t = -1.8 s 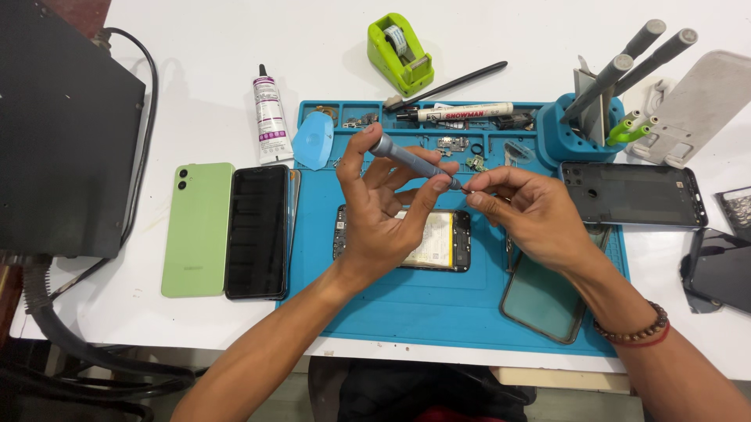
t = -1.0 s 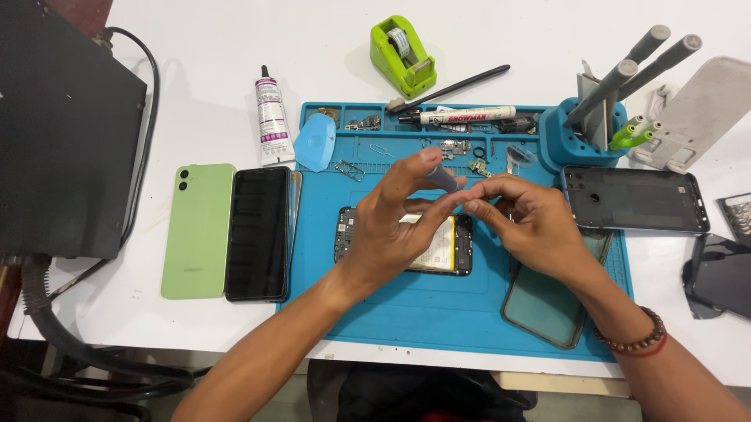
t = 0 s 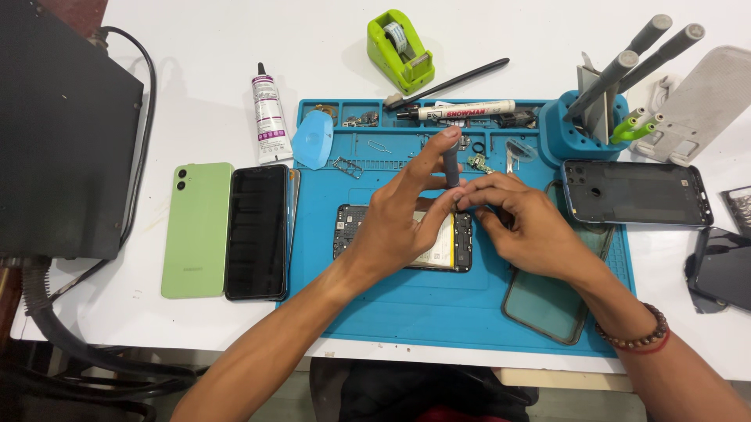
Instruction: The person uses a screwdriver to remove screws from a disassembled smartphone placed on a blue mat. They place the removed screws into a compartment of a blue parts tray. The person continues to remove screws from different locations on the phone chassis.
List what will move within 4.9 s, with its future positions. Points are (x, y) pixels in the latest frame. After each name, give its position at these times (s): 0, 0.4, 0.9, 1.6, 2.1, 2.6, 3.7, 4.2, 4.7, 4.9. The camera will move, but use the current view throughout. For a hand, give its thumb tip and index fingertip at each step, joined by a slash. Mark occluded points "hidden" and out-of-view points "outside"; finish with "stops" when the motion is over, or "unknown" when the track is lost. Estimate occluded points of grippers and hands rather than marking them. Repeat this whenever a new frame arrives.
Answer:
blue-grey precision screwdriver: (452, 171) (455, 173) (465, 182) (478, 181) (477, 182) (471, 185) (467, 183) (420, 152) stops
left hand: (460, 198)/(450, 131) (463, 200)/(455, 134) (464, 208)/(472, 148) (482, 203)/(498, 142) (492, 212)/(499, 148) (480, 214)/(486, 147) (474, 208)/(480, 140) (439, 178)/(385, 105) (441, 183)/(382, 107) (439, 181)/(378, 107)
right hand: (479, 217)/(462, 209) (478, 216)/(462, 208) (480, 213)/(470, 203) (470, 210)/(482, 147) (472, 204)/(489, 136) (480, 212)/(480, 198) (483, 202)/(490, 183) (475, 217)/(479, 196) stops

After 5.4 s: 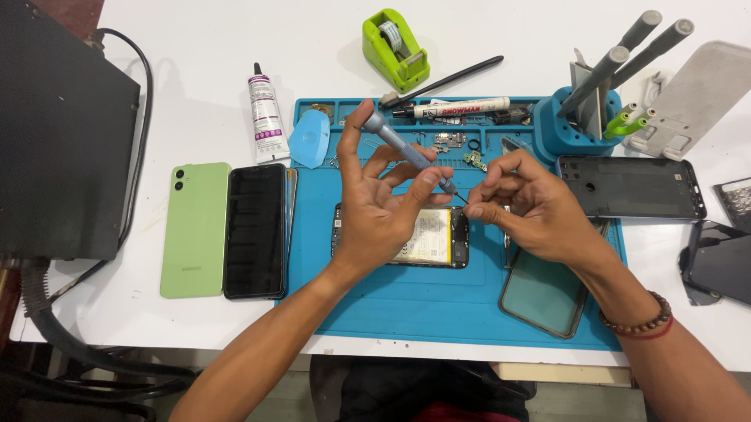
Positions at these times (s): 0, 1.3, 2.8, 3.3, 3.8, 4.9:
blue-grey precision screwdriver: (413, 156) (445, 174) (434, 163) (437, 164) (452, 177) (461, 186)
left hand: (434, 179)/(369, 104) (459, 202)/(431, 125) (445, 187)/(400, 108) (448, 190)/(407, 110) (460, 208)/(444, 136) (465, 214)/(465, 149)
right hand: (479, 211)/(487, 188) (496, 222)/(483, 192) (471, 229)/(475, 211) (470, 231)/(471, 217) (471, 232)/(472, 218) (490, 244)/(468, 222)

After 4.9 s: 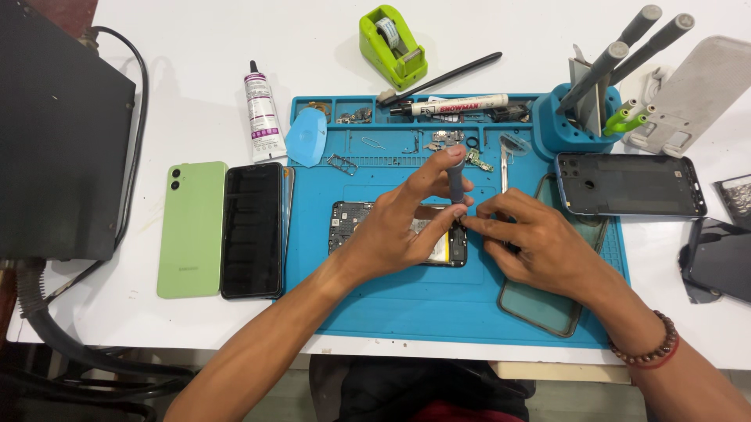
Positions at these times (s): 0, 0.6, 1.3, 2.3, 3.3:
left hand: (460, 214)/(458, 149) (457, 213)/(458, 148) (457, 216)/(459, 153) (466, 223)/(482, 161) (474, 222)/(477, 156)

